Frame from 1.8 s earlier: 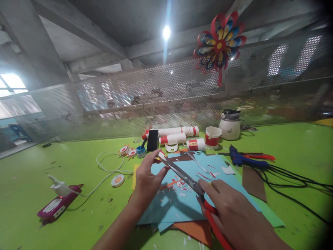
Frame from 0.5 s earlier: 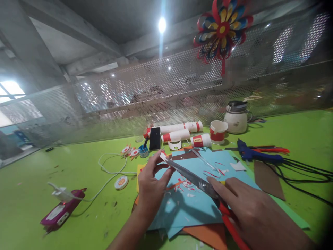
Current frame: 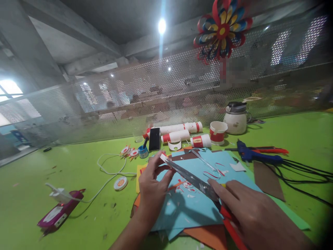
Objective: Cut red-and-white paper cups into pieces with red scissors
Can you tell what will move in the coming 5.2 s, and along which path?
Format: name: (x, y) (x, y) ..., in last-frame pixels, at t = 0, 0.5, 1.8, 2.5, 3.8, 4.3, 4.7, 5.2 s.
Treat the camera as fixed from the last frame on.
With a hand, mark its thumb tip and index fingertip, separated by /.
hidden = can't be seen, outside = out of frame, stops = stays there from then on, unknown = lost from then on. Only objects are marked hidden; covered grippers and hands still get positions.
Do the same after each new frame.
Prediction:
red and yellow handled scissors: (216, 199) (217, 200) (217, 197) (218, 198) (216, 197) (216, 195) (221, 179) (213, 183)
right hand: (231, 204)/(208, 184) (229, 204)/(210, 188) (231, 206)/(207, 187) (229, 206)/(209, 190) (229, 205)/(208, 190) (227, 202)/(208, 188) (223, 182)/(210, 174) (218, 188)/(204, 184)

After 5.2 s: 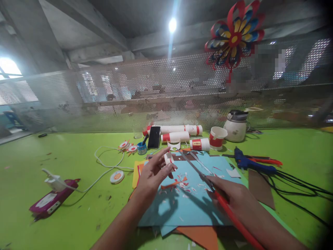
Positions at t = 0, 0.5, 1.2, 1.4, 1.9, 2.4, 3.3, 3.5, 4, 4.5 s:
red and yellow handled scissors: (211, 185) (207, 192) (211, 180) (207, 182) (205, 182) (205, 182) (201, 189) stops
cut paper cup base: (169, 160) (166, 158) (170, 166) (170, 166) (165, 165) (164, 167) (164, 165) (165, 163) (165, 165) (171, 165)
left hand: (171, 165)/(169, 148) (170, 164)/(167, 146) (167, 166)/(172, 153) (166, 164)/(171, 150) (160, 159)/(169, 149) (159, 156)/(170, 160) (160, 156)/(168, 157) (159, 155)/(166, 157) (173, 171)/(167, 156) (178, 177)/(171, 158)
right hand: (215, 191)/(201, 186) (217, 198)/(202, 186) (211, 183)/(209, 177) (204, 185)/(207, 179) (204, 185)/(205, 180) (211, 187)/(203, 179) (205, 193)/(198, 187) (206, 193)/(198, 188) (204, 193)/(199, 185) (205, 194)/(200, 191)

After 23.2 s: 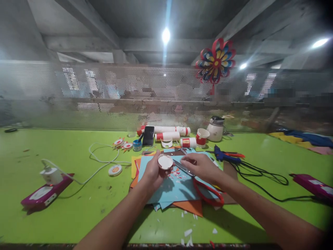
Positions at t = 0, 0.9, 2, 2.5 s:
red and yellow handled scissors: (195, 178) (201, 175) stops
cut paper cup base: (165, 162) (176, 166) hidden (169, 162)
left hand: (162, 151)/(169, 157) (173, 158)/(180, 159) unknown

